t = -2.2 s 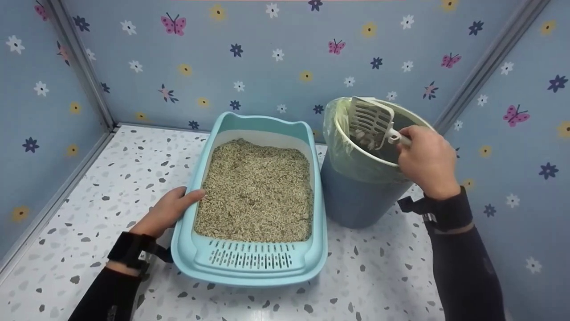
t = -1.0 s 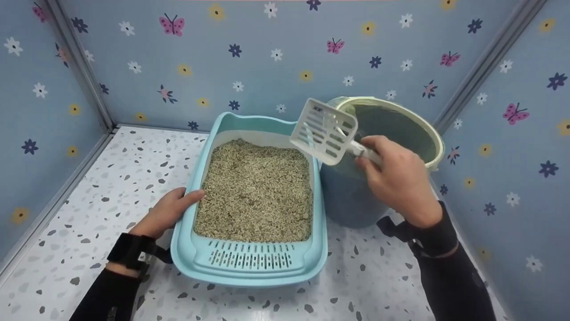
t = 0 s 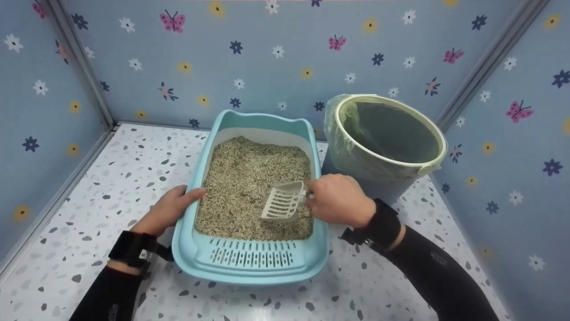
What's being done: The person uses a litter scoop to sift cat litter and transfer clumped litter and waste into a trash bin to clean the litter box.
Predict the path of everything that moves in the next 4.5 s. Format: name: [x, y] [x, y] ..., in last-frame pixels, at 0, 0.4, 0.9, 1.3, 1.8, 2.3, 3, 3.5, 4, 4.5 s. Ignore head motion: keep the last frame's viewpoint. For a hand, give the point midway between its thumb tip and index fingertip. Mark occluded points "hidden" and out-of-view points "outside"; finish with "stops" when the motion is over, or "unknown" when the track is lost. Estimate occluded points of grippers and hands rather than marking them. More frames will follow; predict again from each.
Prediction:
white slotted litter scoop: [286, 202] [292, 208] [291, 216] [287, 217] [276, 218] [264, 211] [250, 199] [247, 191] [244, 187] [242, 185]
right hand: [303, 197] [315, 197] [311, 198] [305, 201] [294, 203] [281, 200] [263, 197] [257, 196] [255, 192] [254, 191]

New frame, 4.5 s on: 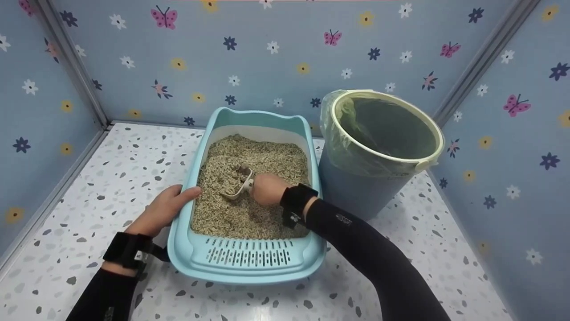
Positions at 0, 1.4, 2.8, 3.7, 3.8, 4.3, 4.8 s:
white slotted litter scoop: [238, 184] [232, 180] [240, 167] [255, 170] [259, 172] [268, 177] [269, 177]
right hand: [250, 189] [248, 188] [259, 179] [282, 183] [287, 185] [297, 188] [300, 187]

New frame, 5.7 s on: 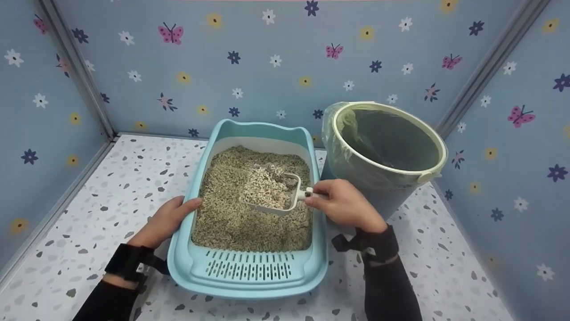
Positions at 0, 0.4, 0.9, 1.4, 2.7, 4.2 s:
white slotted litter scoop: [272, 190] [268, 194] [264, 199] [267, 198] [253, 173] [267, 192]
right hand: [305, 199] [305, 202] [301, 205] [303, 204] [281, 190] [300, 199]

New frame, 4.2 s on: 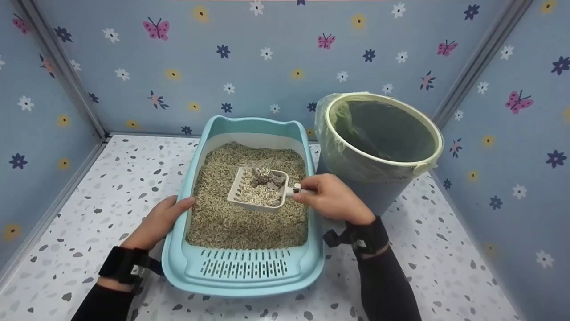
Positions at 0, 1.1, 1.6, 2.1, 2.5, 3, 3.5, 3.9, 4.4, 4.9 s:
white slotted litter scoop: [260, 189] [281, 204] [287, 200] [263, 204] [245, 194] [243, 178] [245, 170] [254, 187] [276, 197] [287, 201]
right hand: [294, 195] [310, 205] [319, 201] [296, 205] [280, 200] [275, 193] [274, 187] [285, 195] [307, 199] [318, 202]

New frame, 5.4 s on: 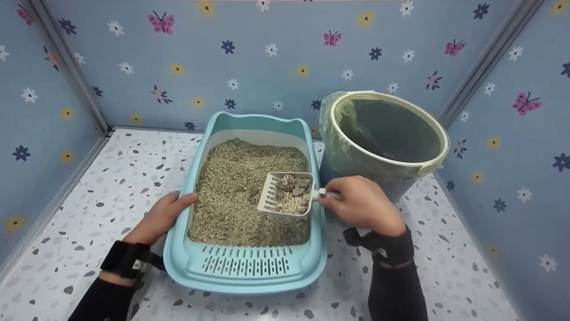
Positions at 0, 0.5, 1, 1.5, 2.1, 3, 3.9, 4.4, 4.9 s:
white slotted litter scoop: [288, 194] [270, 198] [240, 192] [239, 177] [255, 181] [286, 195] [266, 204] [240, 196] [244, 168]
right hand: [315, 197] [299, 200] [275, 201] [272, 194] [284, 192] [309, 197] [298, 204] [275, 205] [274, 189]

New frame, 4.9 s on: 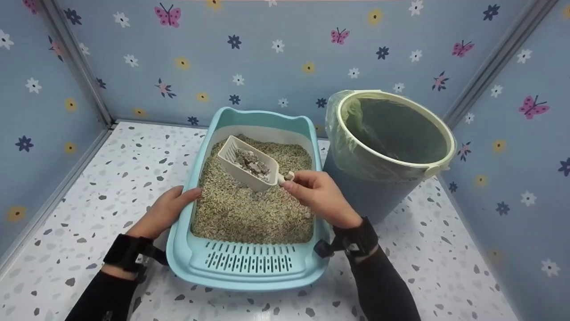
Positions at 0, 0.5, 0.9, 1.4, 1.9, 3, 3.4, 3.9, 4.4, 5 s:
white slotted litter scoop: [249, 164] [260, 162] [276, 178] [291, 196] [294, 207] [254, 180] [256, 176] [270, 189] [280, 192] [275, 188]
right hand: [279, 186] [287, 180] [303, 186] [316, 199] [319, 207] [286, 194] [289, 190] [297, 195] [306, 196] [304, 195]

